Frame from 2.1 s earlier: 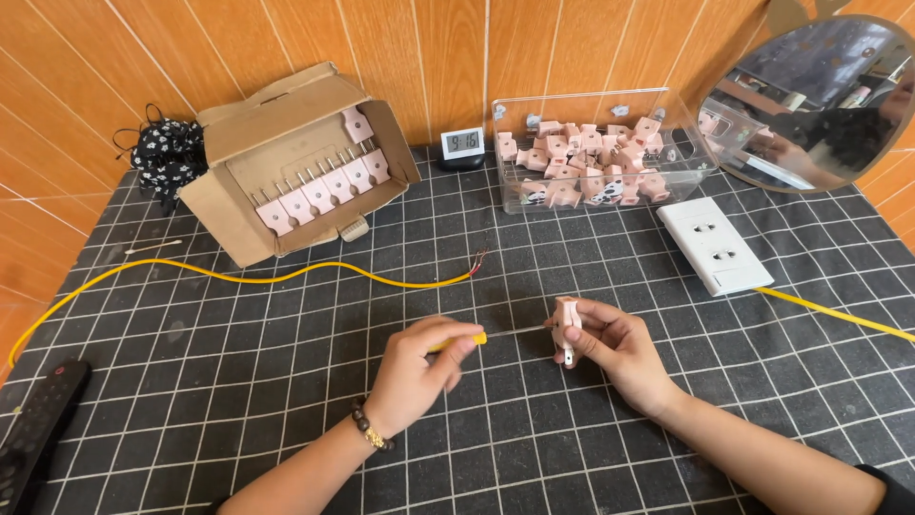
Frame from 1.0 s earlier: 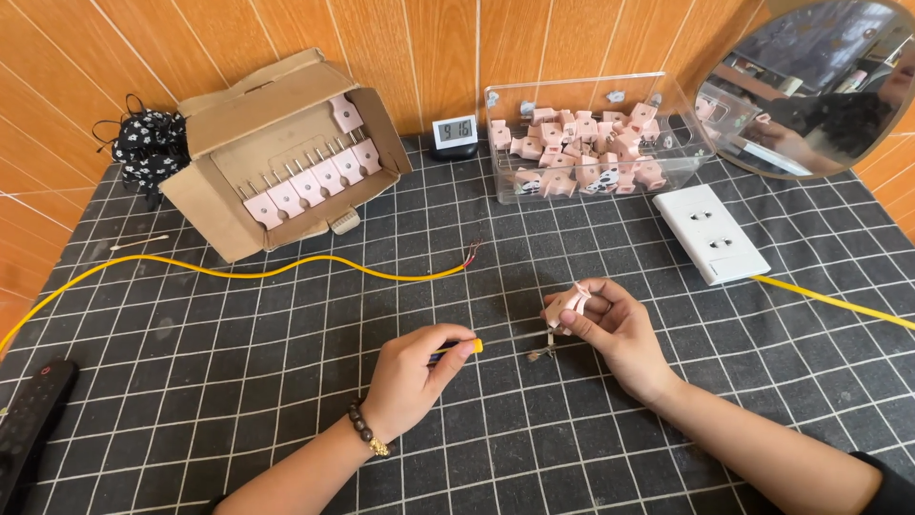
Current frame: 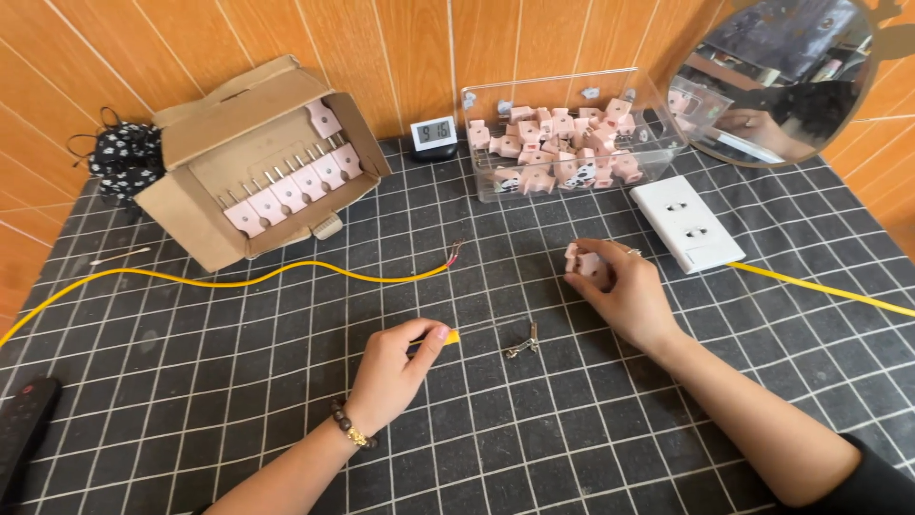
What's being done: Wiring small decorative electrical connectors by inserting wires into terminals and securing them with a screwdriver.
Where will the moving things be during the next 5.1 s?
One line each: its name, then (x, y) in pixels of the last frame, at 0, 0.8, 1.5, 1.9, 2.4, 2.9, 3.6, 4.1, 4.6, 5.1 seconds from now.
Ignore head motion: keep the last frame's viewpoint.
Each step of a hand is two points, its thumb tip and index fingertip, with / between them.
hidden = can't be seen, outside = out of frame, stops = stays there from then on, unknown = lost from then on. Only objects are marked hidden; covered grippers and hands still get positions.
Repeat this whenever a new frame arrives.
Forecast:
yellow and blue screwdriver: (452, 338) (451, 337) (444, 328) (443, 327) (442, 326) (430, 304) (470, 322) (471, 326) stops
metal plug prong: (518, 348) (518, 348) (514, 348) (520, 350) (530, 344) (543, 328) (555, 303) stops
left hand: (444, 332)/(454, 332) (442, 331)/(452, 338) (432, 321)/(442, 342) (431, 318)/(439, 342) (428, 315)/(439, 341) (417, 296)/(428, 325) (465, 331)/(467, 310) (463, 335)/(467, 316) (464, 336)/(470, 319) (463, 338)/(475, 318)
right hand: (570, 279)/(575, 246) (596, 260)/(590, 229) (543, 361)/(519, 351) (538, 349)/(515, 340) (535, 346)/(530, 339) (552, 323)/(551, 321) (562, 305)/(554, 299) (565, 308)/(552, 292) (563, 311)/(559, 307) (557, 312)/(554, 311)

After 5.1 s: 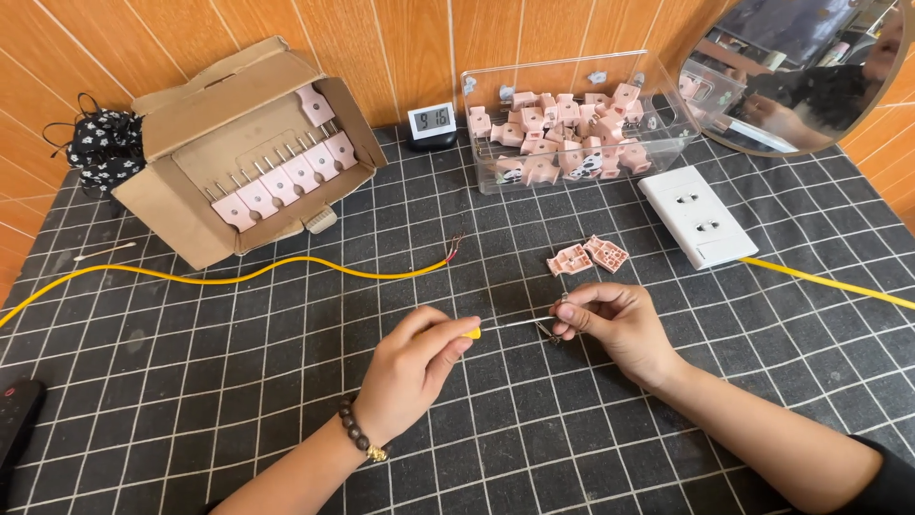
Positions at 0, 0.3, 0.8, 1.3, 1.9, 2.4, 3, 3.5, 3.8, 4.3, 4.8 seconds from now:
yellow and blue screwdriver: (472, 333) (471, 331) (469, 330) (467, 335) (469, 328) (456, 320) (457, 323) (460, 325) (465, 331) stops
metal plug prong: (559, 306) (558, 306) (557, 304) (554, 305) (555, 302) (554, 292) (530, 293) stops
metal plug prong: (548, 332) (548, 332) (548, 332) (548, 332) (548, 332) (548, 332) (548, 332) (552, 327) (565, 297) (563, 301) (559, 315)
left hand: (463, 342)/(476, 321) (465, 343)/(476, 317) (464, 338)/(470, 323) (456, 327)/(467, 330) (466, 338)/(474, 321) (451, 315)/(455, 313) (453, 317)/(458, 314) (454, 321)/(460, 319) (460, 327)/(464, 322) (462, 331)/(467, 324) (466, 345)/(473, 330)
right hand: (562, 313)/(558, 311) (562, 311)/(559, 307) (560, 311)/(556, 307) (558, 312)/(554, 308) (559, 308)/(554, 306) (558, 293)/(555, 287) (557, 320)/(548, 295) (556, 322)/(550, 314) (567, 296)/(558, 286) (573, 298)/(562, 287) (574, 314)/(569, 308)

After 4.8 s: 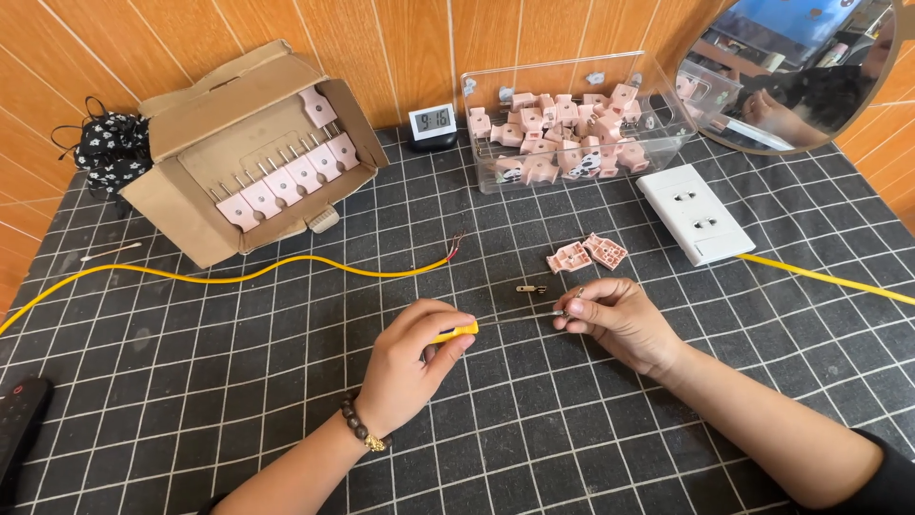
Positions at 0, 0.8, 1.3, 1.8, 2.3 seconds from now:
left hand: (467, 339)/(474, 324) (470, 340)/(477, 316) (465, 335)/(475, 320) (449, 319)/(469, 330) (471, 343)/(475, 320)

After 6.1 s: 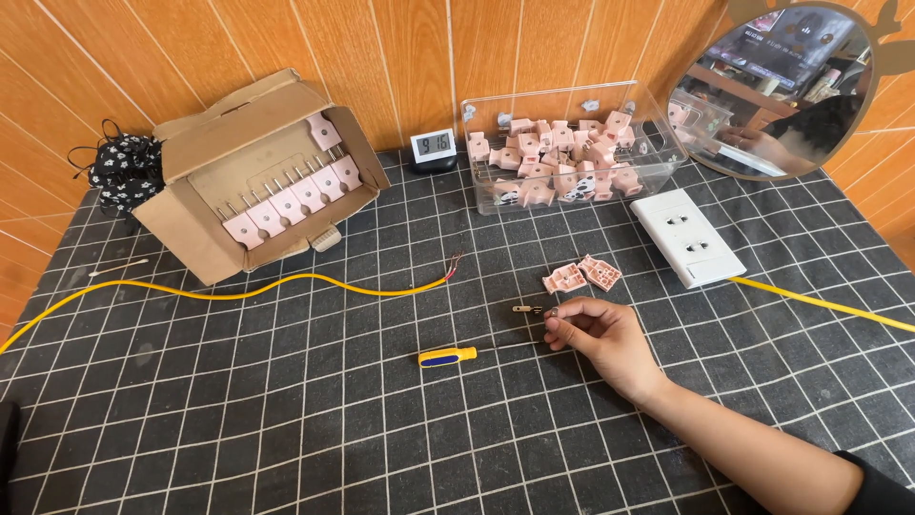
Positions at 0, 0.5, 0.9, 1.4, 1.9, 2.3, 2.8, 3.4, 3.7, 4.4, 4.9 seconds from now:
yellow and blue screwdriver: (469, 353) (469, 353) (469, 353) (469, 353) (469, 353) (469, 353) (469, 353) (469, 353) (466, 355) (454, 340) (457, 346)
metal plug prong: (550, 320) (549, 320) (549, 321) (549, 325) (548, 324) (537, 344) (538, 352) (544, 353) (547, 359) (549, 322) (544, 328)
yellow cable with stripped wires: (223, 296) (223, 296) (223, 296) (223, 301) (267, 350) (262, 335) (268, 342) (273, 370) (279, 372) (289, 359) (290, 360)
right hand: (549, 323)/(546, 318) (547, 324)/(544, 319) (549, 325)/(547, 320) (547, 328)/(544, 323) (551, 324)/(540, 321) (550, 349)/(539, 336) (551, 349)/(538, 339) (551, 348)/(542, 343) (549, 348)/(540, 341) (551, 318)/(543, 311) (543, 326)/(538, 319)

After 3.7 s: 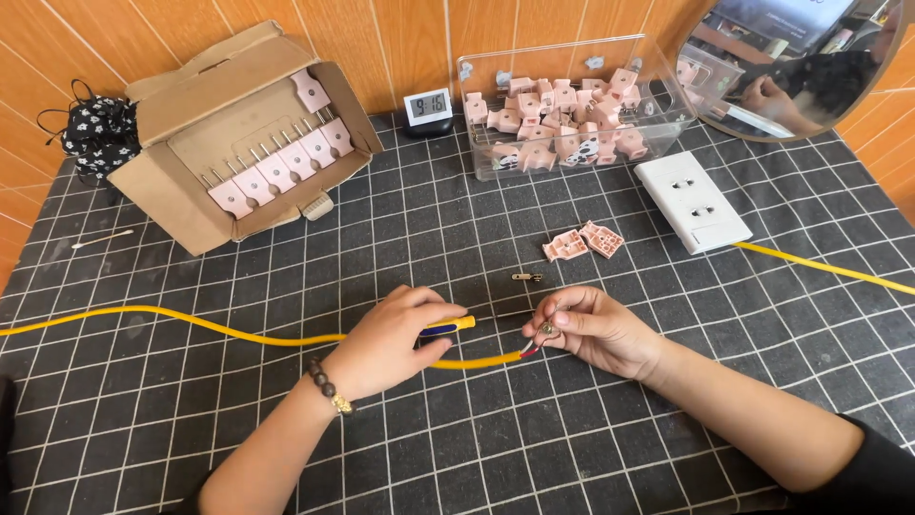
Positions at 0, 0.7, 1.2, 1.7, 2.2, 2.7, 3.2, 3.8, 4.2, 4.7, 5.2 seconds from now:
yellow and blue screwdriver: (466, 322) (455, 304) (458, 310) (465, 311) (456, 311) (457, 310) (464, 319) (471, 354) (459, 342) stops
metal plug prong: (548, 326) (551, 289) (545, 295) (545, 296) (545, 295) (543, 300) (541, 299) (545, 288) (525, 266) stops
left hand: (442, 339)/(460, 315) (443, 304)/(453, 294) (448, 314)/(454, 309) (454, 333)/(464, 307) (448, 306)/(452, 312) (445, 318)/(457, 300) (456, 331)/(472, 319) (469, 353)/(473, 342) (456, 346)/(467, 329) (457, 348)/(466, 334) (465, 348)/(472, 332)
right hand: (550, 315)/(541, 309) (552, 285)/(544, 279) (544, 293)/(539, 286) (542, 294)/(538, 288) (542, 294)/(537, 289) (539, 298)/(534, 293) (540, 296)/(535, 293) (556, 279)/(539, 267) (530, 320)/(517, 298) (544, 307)/(536, 293) (555, 280)/(539, 273)

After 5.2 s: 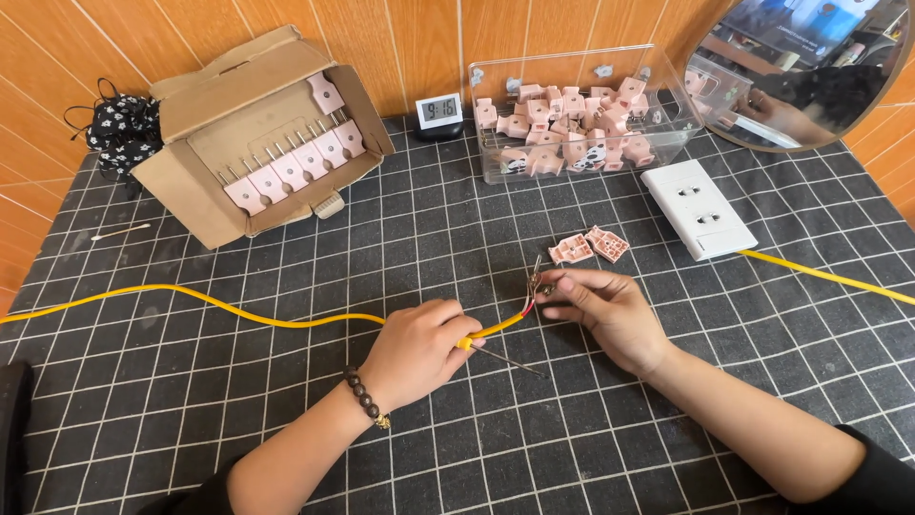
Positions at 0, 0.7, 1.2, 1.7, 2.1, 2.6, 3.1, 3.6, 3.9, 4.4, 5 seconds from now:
yellow and blue screwdriver: (466, 343) (31, 472) (137, 447) (255, 418) (359, 394) (488, 348) (478, 363) (474, 360) (471, 358) (463, 328) (470, 318)
metal plug prong: (545, 289) (540, 305) (539, 309) (540, 309) (542, 305) (550, 296) (541, 307) (549, 305) stops
metal plug prong: (535, 272) (525, 306) (526, 310) (527, 310) (527, 305) (536, 287) stops
black remote control: (11, 429) outside (2, 421) (11, 423) (20, 425) stops
left hand: (470, 346)/(478, 330) (35, 452)/(5, 446) unknown
right hand: (561, 280)/(545, 273) (553, 297)/(536, 293) (553, 299)/(537, 298) (551, 293)/(538, 293) (558, 294)/(543, 293) (570, 287)/(555, 281) (552, 312)/(541, 296) (558, 302)/(539, 298) (556, 312)/(543, 298) (559, 304)/(546, 293) (556, 299)/(545, 288)

